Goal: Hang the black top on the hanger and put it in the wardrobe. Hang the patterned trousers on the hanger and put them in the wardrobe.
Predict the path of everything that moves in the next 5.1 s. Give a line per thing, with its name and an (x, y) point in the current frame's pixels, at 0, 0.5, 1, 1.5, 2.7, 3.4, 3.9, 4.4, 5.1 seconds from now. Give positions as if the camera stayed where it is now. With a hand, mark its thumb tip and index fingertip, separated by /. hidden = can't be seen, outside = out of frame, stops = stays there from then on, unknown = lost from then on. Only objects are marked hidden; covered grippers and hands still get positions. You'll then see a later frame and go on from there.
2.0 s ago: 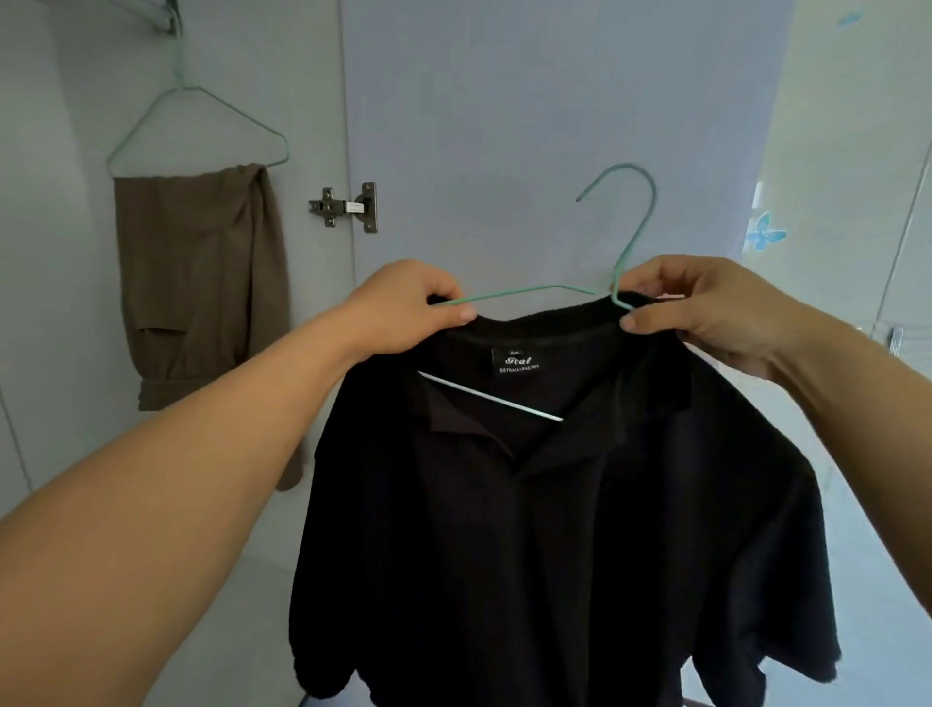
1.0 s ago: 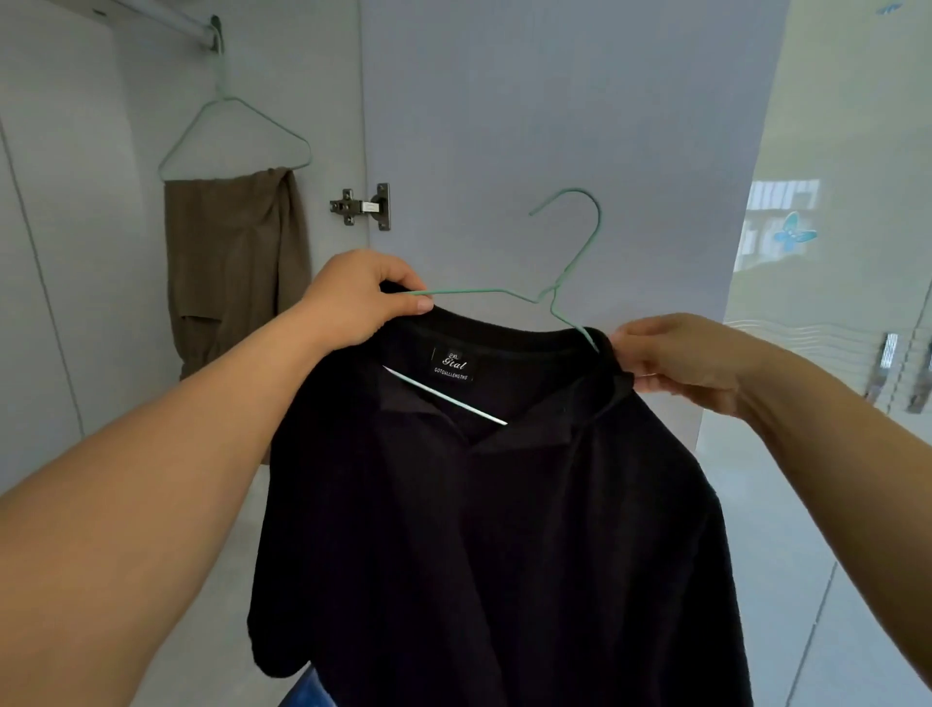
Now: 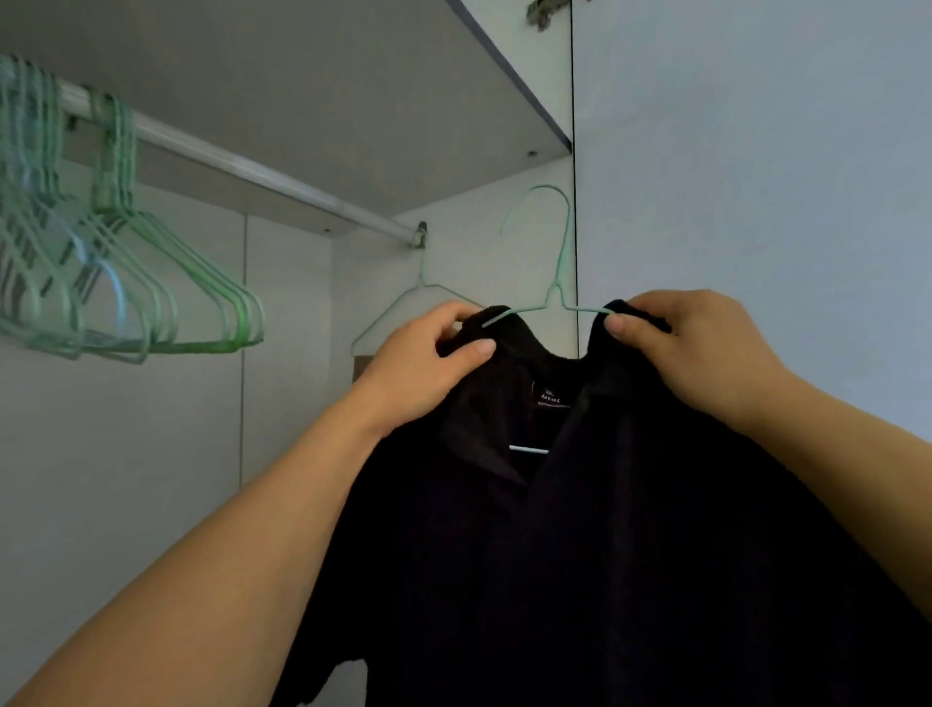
black polo shirt: (575, 547) (474, 461) (442, 428) (420, 459) (354, 501) hidden hidden hidden hidden
mint green wire hanger: (555, 297) (416, 247) (390, 229) (367, 269) (336, 359) stops
left hand: (491, 341)/(494, 328) (363, 280)/(367, 269) (361, 300)/(347, 271) (332, 350)/(342, 328) (441, 574)/(403, 554) unknown
right hand: (608, 309)/(609, 328) (530, 277)/(556, 311) (465, 246)/(475, 267) (438, 301)/(446, 313) (556, 552)/(553, 536) unknown

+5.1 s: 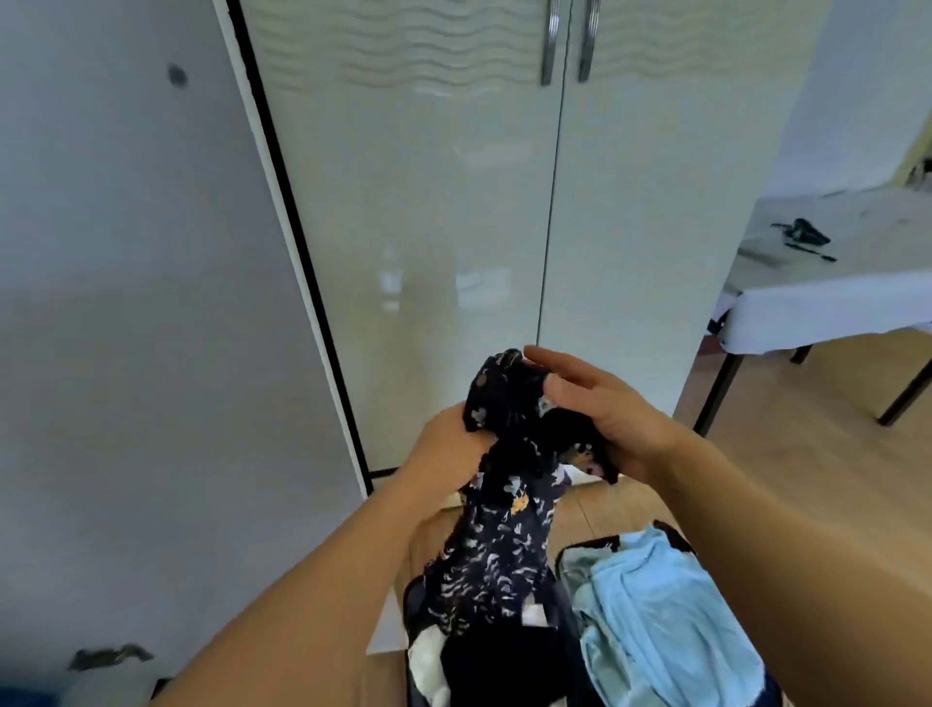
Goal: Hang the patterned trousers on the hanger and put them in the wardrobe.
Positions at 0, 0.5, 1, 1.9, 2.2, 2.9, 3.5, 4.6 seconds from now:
black animal-patterned trousers: (507, 488) hidden hidden outside hidden hidden hidden hidden
right hand: (528, 389)/(520, 358) (450, 20)/outside unknown

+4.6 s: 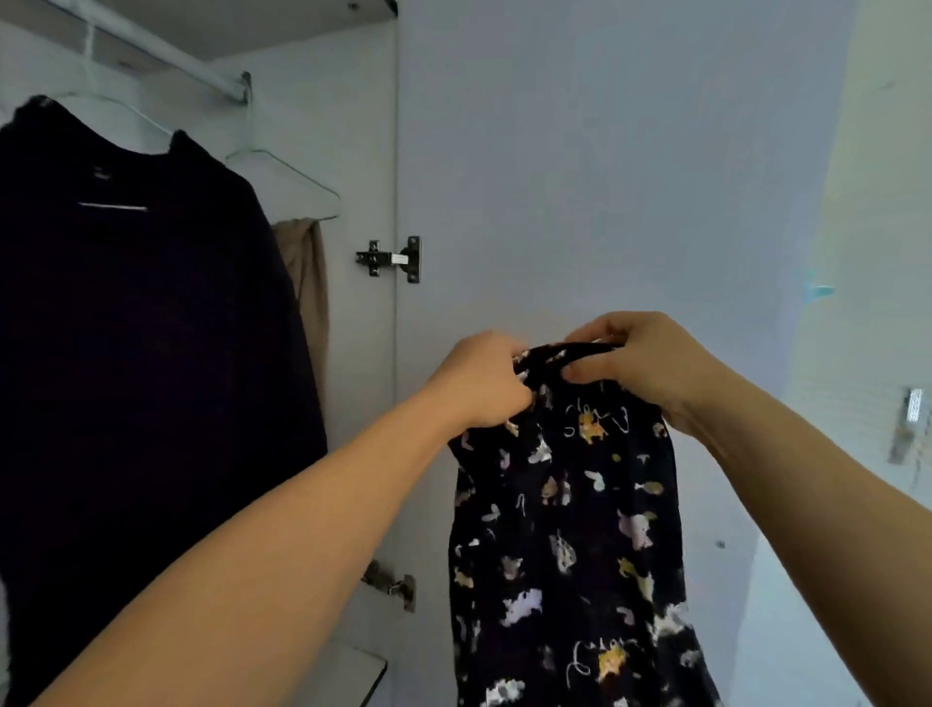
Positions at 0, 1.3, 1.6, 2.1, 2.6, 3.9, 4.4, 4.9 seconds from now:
black animal-patterned trousers: (568, 525) (187, 360) (189, 363) (288, 402) (471, 558) (639, 644) (621, 689) outside
mint green wire hanger: hidden outside outside outside (346, 305) (619, 352) (679, 678) (640, 364)
left hand: (522, 387)/(533, 371) outside outside outside/(10, 60) (479, 414)/(479, 422) (663, 470)/(632, 458) unknown
right hand: (566, 376)/(565, 348) (169, 170)/(182, 141) (170, 182)/(186, 152) (276, 213)/(300, 198) (464, 334)/(451, 330) (653, 397)/(644, 421) (641, 537)/(629, 523) (679, 389)/(665, 377)

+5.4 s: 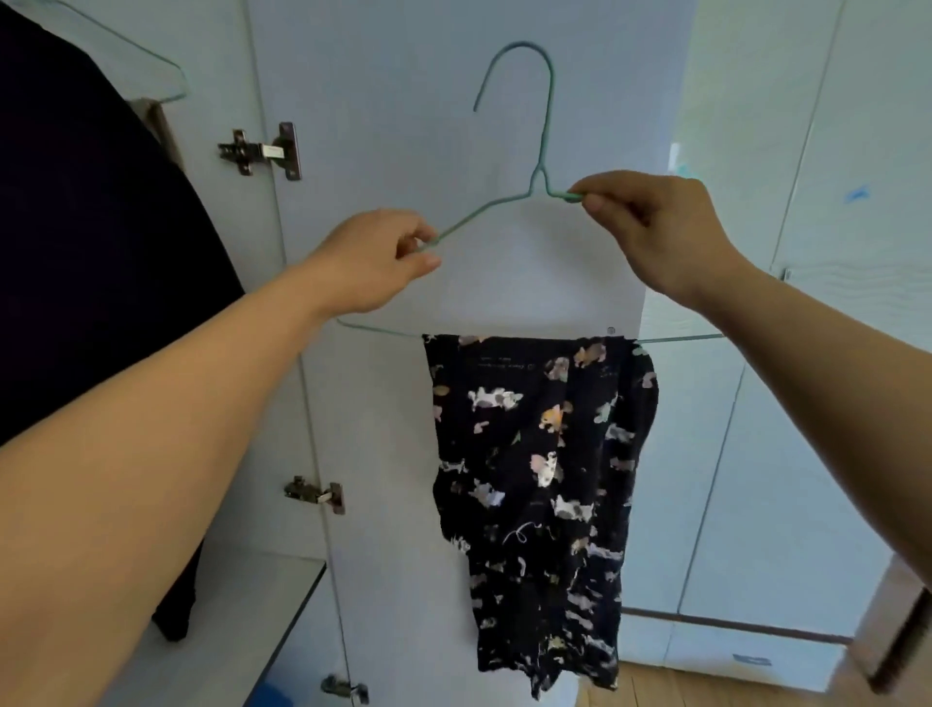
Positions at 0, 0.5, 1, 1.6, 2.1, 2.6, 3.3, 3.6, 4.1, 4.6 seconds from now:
black animal-patterned trousers: (542, 496) (530, 477) (515, 438) (494, 472) (539, 467) (514, 468) (489, 461) (509, 472) (534, 462) (582, 489)
mint green wire hanger: (539, 182) (541, 113) (498, 64) (510, 154) (531, 230) (479, 108) (587, 169) (571, 156) (645, 138) (728, 145)
left hand: (437, 255)/(431, 243) (430, 166)/(442, 191) (378, 129)/(400, 148) (398, 207)/(412, 224) (409, 263)/(418, 273) (398, 192)/(412, 210) (471, 225)/(474, 246) (455, 216)/(458, 235) (494, 193)/(496, 211) (540, 203)/(539, 222)
right hand: (592, 191)/(575, 187) (550, 285)/(568, 306) (505, 448)/(515, 427) (536, 311)/(528, 324) (518, 239)/(521, 255) (599, 319)/(558, 319) (524, 258)/(513, 287) (618, 268)/(611, 276) (529, 308)/(524, 304) (495, 296)/(526, 328)

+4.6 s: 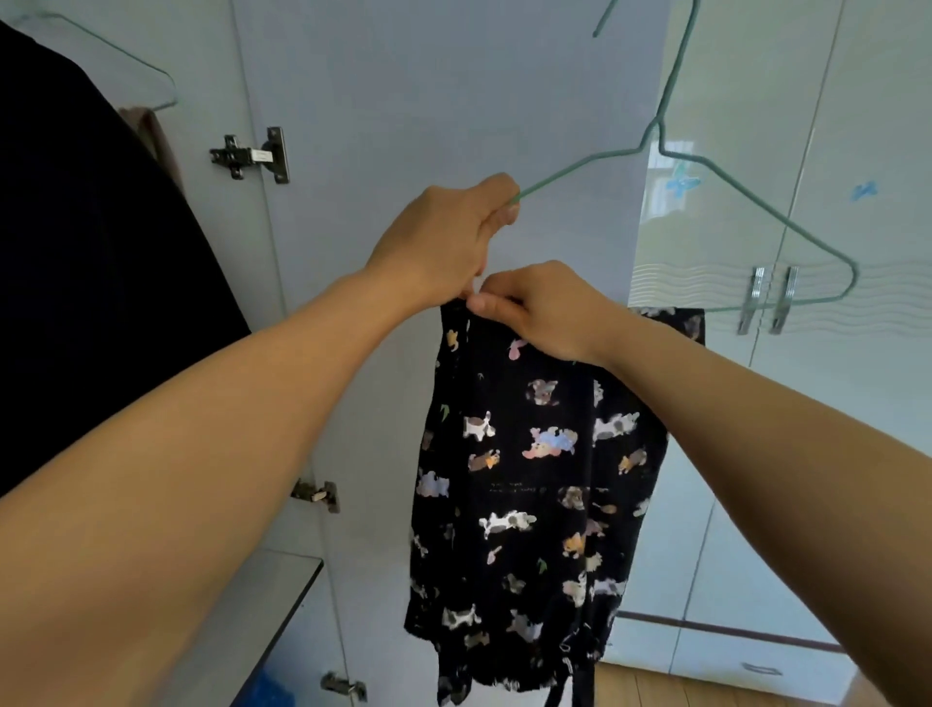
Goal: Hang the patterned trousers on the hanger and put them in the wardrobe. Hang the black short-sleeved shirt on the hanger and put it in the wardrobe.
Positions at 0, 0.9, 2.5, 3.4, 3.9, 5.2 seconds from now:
black polo shirt: (87, 277) (87, 277) (87, 277) outside (34, 251) hidden
black animal-patterned trousers: (532, 488) (443, 393) (59, 205) (73, 135) (111, 123) (111, 123)
mint green wire hanger: (654, 139) (444, 37) outside outside (33, 13) (33, 13)
left hand: (507, 202)/(509, 221) (296, 121)/(309, 158) outside outside (267, 210)/(221, 151) outside
right hand: (465, 295)/(499, 328) (581, 157)/(571, 185) outside/(106, 7) (145, 75)/(130, 50) (299, 238)/(294, 247) outside

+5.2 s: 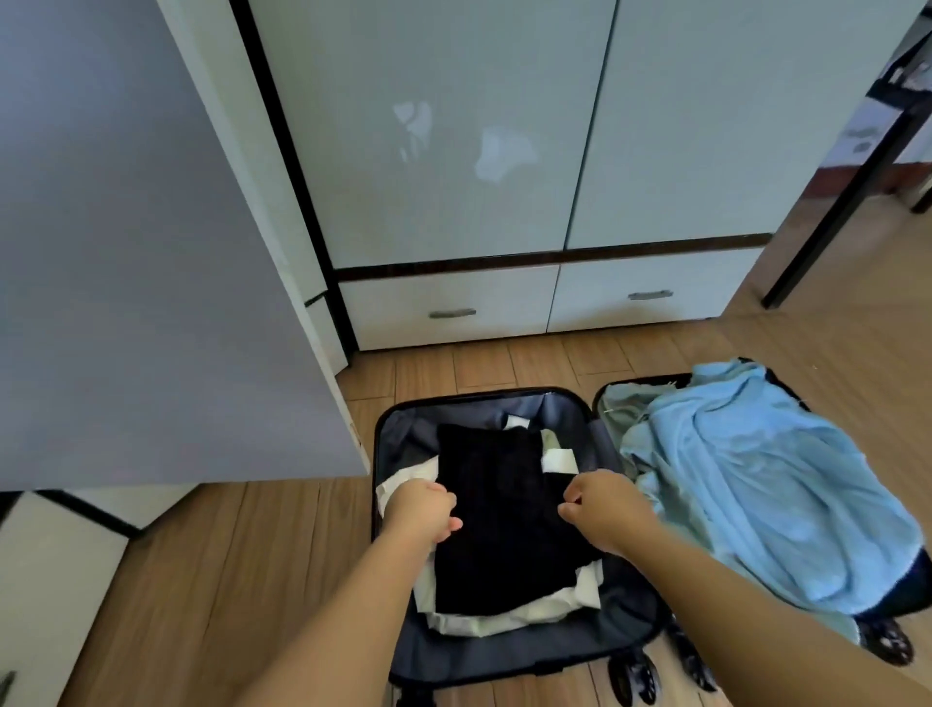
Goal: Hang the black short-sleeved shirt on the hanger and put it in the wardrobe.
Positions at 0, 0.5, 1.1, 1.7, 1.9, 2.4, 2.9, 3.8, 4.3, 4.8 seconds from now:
black short-sleeved V-neck shirt: (507, 518) (513, 521) (523, 511) (591, 355) (757, 74) hidden hidden hidden hidden hidden
left hand: (446, 495)/(448, 491) (471, 512)/(462, 517) (534, 472)/(531, 494) (507, 101)/(528, 124) outside unknown
right hand: (561, 500)/(574, 506) (561, 544)/(571, 520) (526, 528)/(545, 453) (605, 286)/(603, 239) outside unknown

